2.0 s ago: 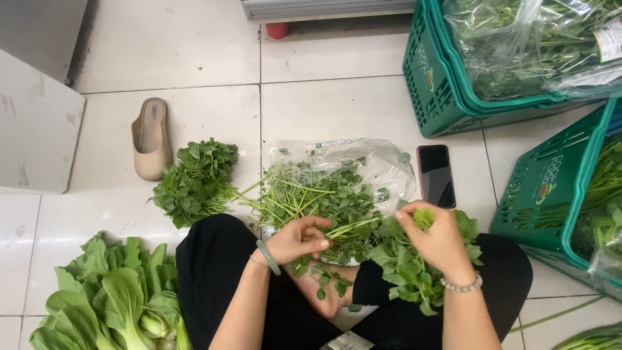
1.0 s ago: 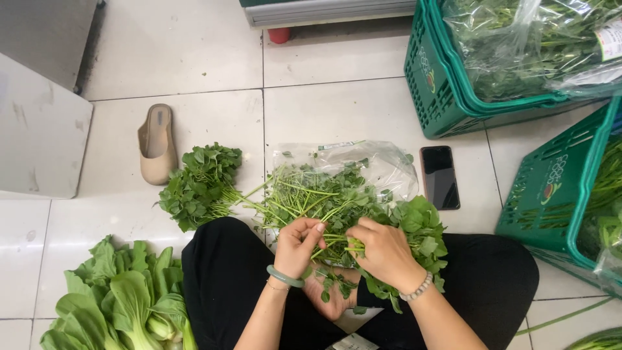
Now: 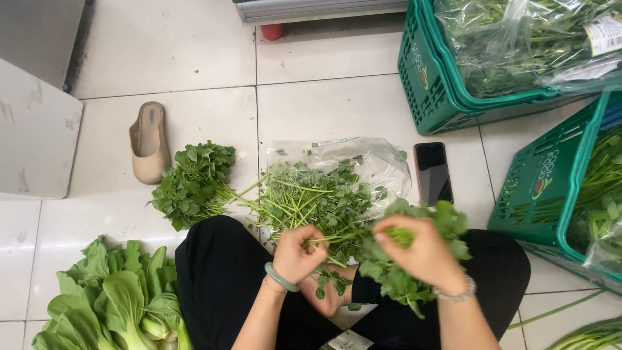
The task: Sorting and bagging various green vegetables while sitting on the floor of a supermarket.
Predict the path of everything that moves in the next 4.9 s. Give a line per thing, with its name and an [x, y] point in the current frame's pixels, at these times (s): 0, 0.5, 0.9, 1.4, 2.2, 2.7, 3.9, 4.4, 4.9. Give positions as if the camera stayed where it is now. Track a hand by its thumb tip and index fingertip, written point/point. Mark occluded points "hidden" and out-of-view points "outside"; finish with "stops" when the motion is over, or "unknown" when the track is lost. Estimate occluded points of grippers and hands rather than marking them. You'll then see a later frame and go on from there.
bunch of leafy greens: [413, 251] [406, 248] [397, 244] [430, 250] [469, 280] [468, 282] [466, 280] [461, 283] [431, 280]
left hand: [322, 245]/[321, 246] [318, 250]/[314, 255] [327, 259]/[321, 264] [330, 248]/[327, 250] [360, 245]/[363, 240] [309, 201]/[313, 188] [340, 221]/[329, 218] [332, 225]/[331, 218] [324, 243]/[333, 238]
right hand: [381, 234]/[378, 228] [363, 238]/[360, 235] [342, 262]/[342, 253] [467, 228]/[458, 232] [538, 251]/[527, 255] [531, 245]/[522, 250] [520, 238]/[511, 243] [510, 245]/[499, 247] [411, 258]/[408, 249]

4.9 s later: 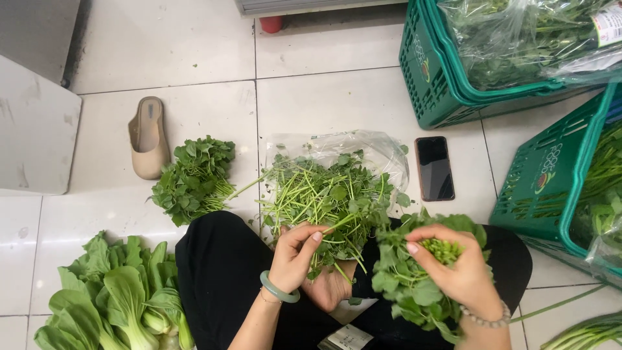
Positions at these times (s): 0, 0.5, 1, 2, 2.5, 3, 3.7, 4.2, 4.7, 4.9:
bunch of leafy greens: [428, 270] [407, 238] [467, 269] [421, 254] [439, 232] [455, 238] [408, 258] [416, 263] [440, 242] [433, 244]
left hand: [321, 235]/[330, 230] [330, 248]/[333, 249] [327, 227]/[327, 219] [358, 228]/[353, 189] [351, 234]/[358, 202] [335, 244]/[341, 237] [364, 230]/[363, 226] [326, 207]/[318, 208] [349, 233]/[353, 222] [352, 247]/[354, 240]
right hand: [408, 249]/[405, 239] [349, 257]/[349, 242] [560, 261]/[537, 262] [389, 240]/[384, 226] [392, 235]/[384, 226] [412, 223]/[410, 212] [389, 230]/[388, 223] [404, 231]/[402, 226] [384, 233]/[380, 222] [369, 252]/[369, 241]

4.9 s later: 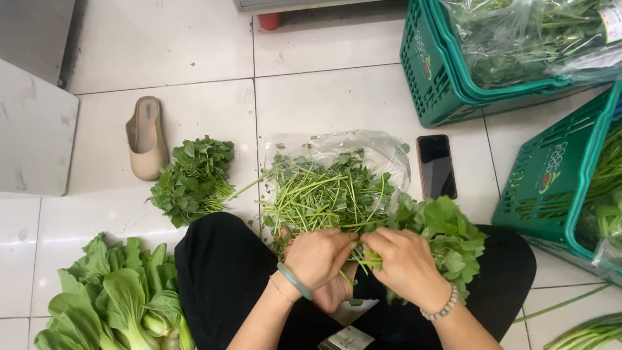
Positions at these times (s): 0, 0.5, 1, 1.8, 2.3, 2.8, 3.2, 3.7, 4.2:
bunch of leafy greens: [432, 243] [404, 254] [467, 261] [321, 295] [155, 181] [159, 187] [174, 190] stops
clear plastic bag with stem trimmings: [330, 190] [330, 190] [330, 190] [330, 190] [330, 190] [330, 190] [330, 190] [337, 186] [340, 175]
left hand: [350, 247]/[352, 240] [353, 267]/[350, 267] [331, 235]/[325, 200] [335, 302]/[332, 278] [183, 185]/[182, 177] [205, 192]/[206, 185] [316, 270]/[301, 211] [325, 210]/[317, 193] [338, 152]/[321, 112]
right hand: [367, 251]/[367, 240] [386, 249]/[387, 248] [552, 246]/[529, 252] [319, 277]/[313, 240] [346, 263]/[337, 243] [405, 222]/[406, 209] [399, 225]/[407, 195] [373, 227]/[378, 212] [349, 243]/[362, 196]

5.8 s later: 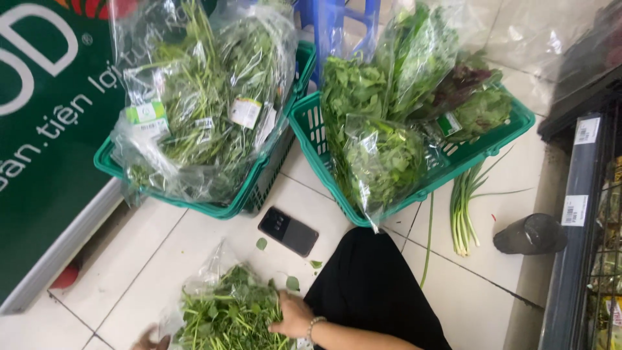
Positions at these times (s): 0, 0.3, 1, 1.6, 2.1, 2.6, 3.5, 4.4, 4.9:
clear plastic bag with stem trimmings: [228, 306] [231, 309] outside [226, 244] [183, 25] [176, 128] [186, 137] stops
bag of red-purple leafy greens: [462, 87] [462, 87] [462, 87] [462, 87] [462, 87] [462, 87] [462, 87] [383, 129] [387, 103]
tall clear bag of green leaves: [418, 56] [418, 56] [418, 56] [418, 56] [418, 56] [418, 56] [418, 56] [330, 75] [325, 41]
bag of greens with green label: [476, 117] [476, 117] [476, 117] [476, 117] [476, 117] [476, 117] [476, 117] [444, 133] [460, 115]
right hand: [270, 329]/[282, 293] [277, 335]/[285, 318] outside/[255, 336] [261, 269]/[242, 235] [189, 60]/[203, 32] [211, 182]/[197, 180] [376, 109]/[430, 62] [344, 124]/[351, 109] [340, 77]/[348, 76]

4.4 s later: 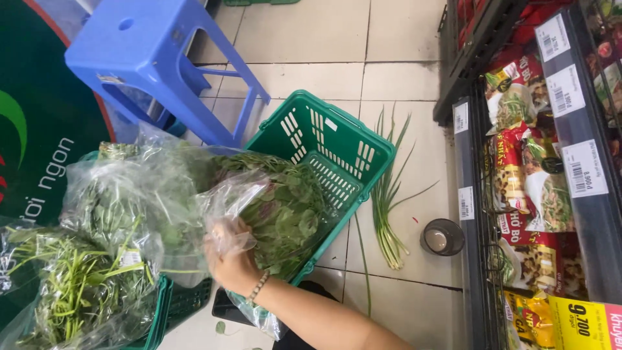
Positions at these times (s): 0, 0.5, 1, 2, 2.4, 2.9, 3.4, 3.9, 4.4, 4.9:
bag of red-purple leafy greens: [267, 216] [248, 208] [249, 208] hidden hidden hidden hidden hidden hidden hidden
tall clear bag of green leaves: [175, 209] [131, 210] [193, 191] hidden hidden hidden [239, 189] hidden hidden hidden
bag of greens with green label: [290, 238] [280, 237] hidden hidden hidden hidden [313, 217] [313, 217] hidden hidden
right hand: [210, 242]/[212, 228] [157, 237]/[166, 232] [217, 193]/[227, 179] outside outside outside outside [269, 344]/[271, 342] outside outside

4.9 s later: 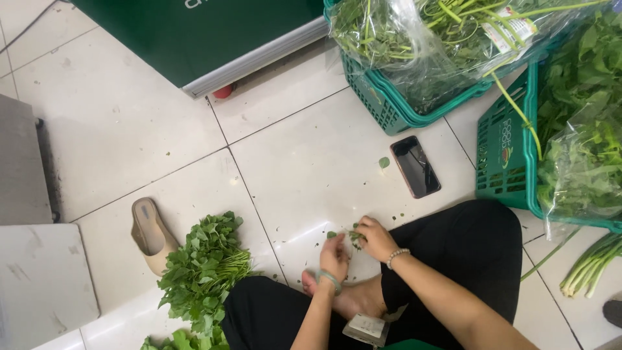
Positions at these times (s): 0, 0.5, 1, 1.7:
handful of leaf scraps: [354, 238] [358, 246] [340, 235] [349, 223]
left hand: [342, 253]/[342, 234] [344, 252]/[347, 237] [318, 265]/[316, 250] [284, 274]/[281, 276]
right hand: [359, 238]/[355, 229] [375, 256]/[357, 241] [353, 244]/[339, 230] [360, 232]/[359, 224]

